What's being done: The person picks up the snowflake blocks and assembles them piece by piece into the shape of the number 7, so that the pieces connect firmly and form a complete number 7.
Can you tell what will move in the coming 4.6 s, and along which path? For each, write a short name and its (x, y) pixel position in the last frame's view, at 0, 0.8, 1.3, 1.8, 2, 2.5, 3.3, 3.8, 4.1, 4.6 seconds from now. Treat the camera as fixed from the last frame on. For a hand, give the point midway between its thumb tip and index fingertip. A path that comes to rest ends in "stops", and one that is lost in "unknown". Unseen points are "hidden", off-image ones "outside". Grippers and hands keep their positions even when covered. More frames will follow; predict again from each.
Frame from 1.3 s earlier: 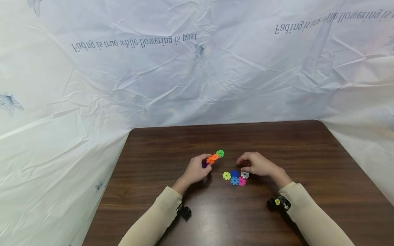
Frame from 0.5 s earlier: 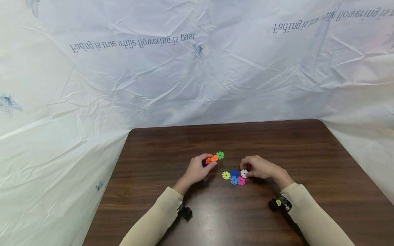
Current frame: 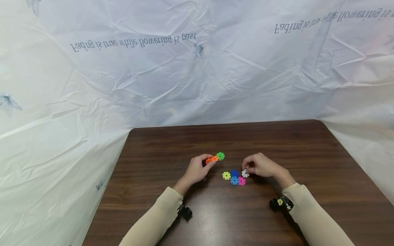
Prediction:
white snowflake block: (245, 174) (237, 159) (233, 156) (229, 156) (228, 155) (228, 155) (226, 155) stops
right hand: (247, 172) (240, 158) (235, 155) (232, 153) (231, 153) (230, 153) (228, 153) stops

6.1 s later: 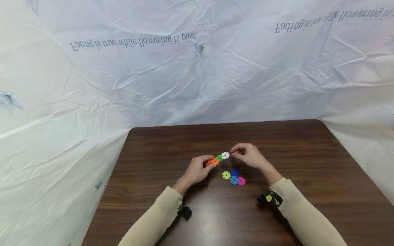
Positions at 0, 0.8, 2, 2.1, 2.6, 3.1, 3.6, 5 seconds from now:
multicolored snowflake block chain: (214, 161) (214, 163) (213, 163) (212, 163) (208, 177) (209, 179) (210, 179) (212, 181)
white snowflake block: (225, 155) (224, 154) (221, 153) (219, 153) (217, 153) (218, 155) stops
dark blue snowflake block: (235, 173) (235, 173) (235, 173) (235, 172) (233, 169) (228, 162) (225, 158) (222, 157)
right hand: (233, 155) (233, 168) (236, 175) (236, 174) (234, 168) (229, 161) (227, 156) (225, 158)

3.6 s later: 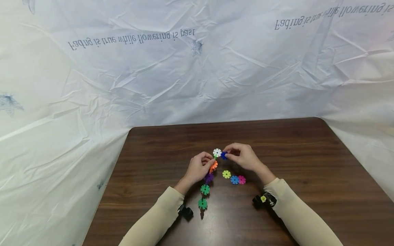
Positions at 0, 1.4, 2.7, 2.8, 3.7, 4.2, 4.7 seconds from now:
dark blue snowflake block: (224, 156) (221, 156) (217, 152) stops
left hand: (216, 161) (216, 158) (213, 156) stops
right hand: (227, 155) (224, 156) (220, 153) (221, 153) (222, 154) (224, 156) (223, 163)

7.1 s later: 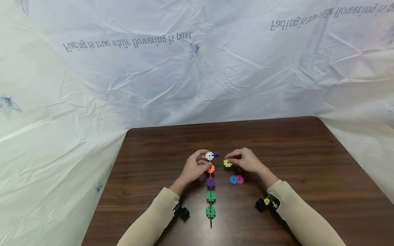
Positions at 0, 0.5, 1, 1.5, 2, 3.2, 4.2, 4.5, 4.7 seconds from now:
multicolored snowflake block chain: (211, 182) (210, 181) (210, 181) (209, 180) (217, 190) (215, 183) (214, 189) stops
white snowflake block: (209, 156) (209, 155) (209, 155) (208, 155) (215, 162) (213, 157) (210, 161) stops
yellow snowflake block: (228, 163) (226, 157) (224, 155) (224, 155) (228, 162) (224, 156) (223, 160) stops
left hand: (212, 159) (211, 158) (211, 157) (211, 158) (217, 165) (215, 160) (214, 165) stops
right hand: (229, 161) (228, 155) (227, 153) (226, 153) (229, 159) (225, 154) (232, 164) (232, 171) (231, 175)

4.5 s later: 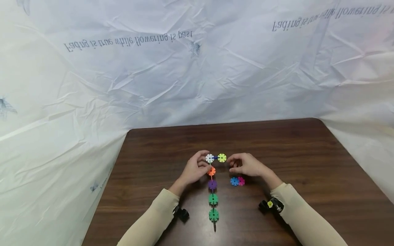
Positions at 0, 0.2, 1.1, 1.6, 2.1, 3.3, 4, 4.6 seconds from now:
light blue snowflake block: (234, 182) (234, 182) (234, 182) (233, 180) (231, 174) (229, 160) stops
right hand: (230, 167) (229, 171) (231, 180) (233, 182) (231, 176) (231, 161) stops

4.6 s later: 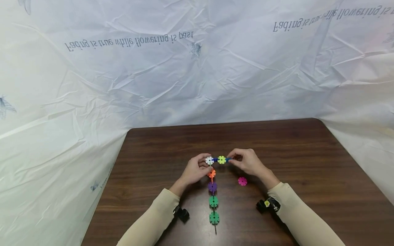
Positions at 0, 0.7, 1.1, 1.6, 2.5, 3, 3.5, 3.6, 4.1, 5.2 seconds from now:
pink snowflake block: (243, 181) (243, 181) (243, 181) (243, 181) (243, 181) (243, 181) (243, 183) (243, 183) (243, 182) (238, 166)
right hand: (230, 162) (229, 164) (229, 164) (229, 163) (237, 168) (239, 180) (241, 187) (242, 187) (242, 186) (239, 165)

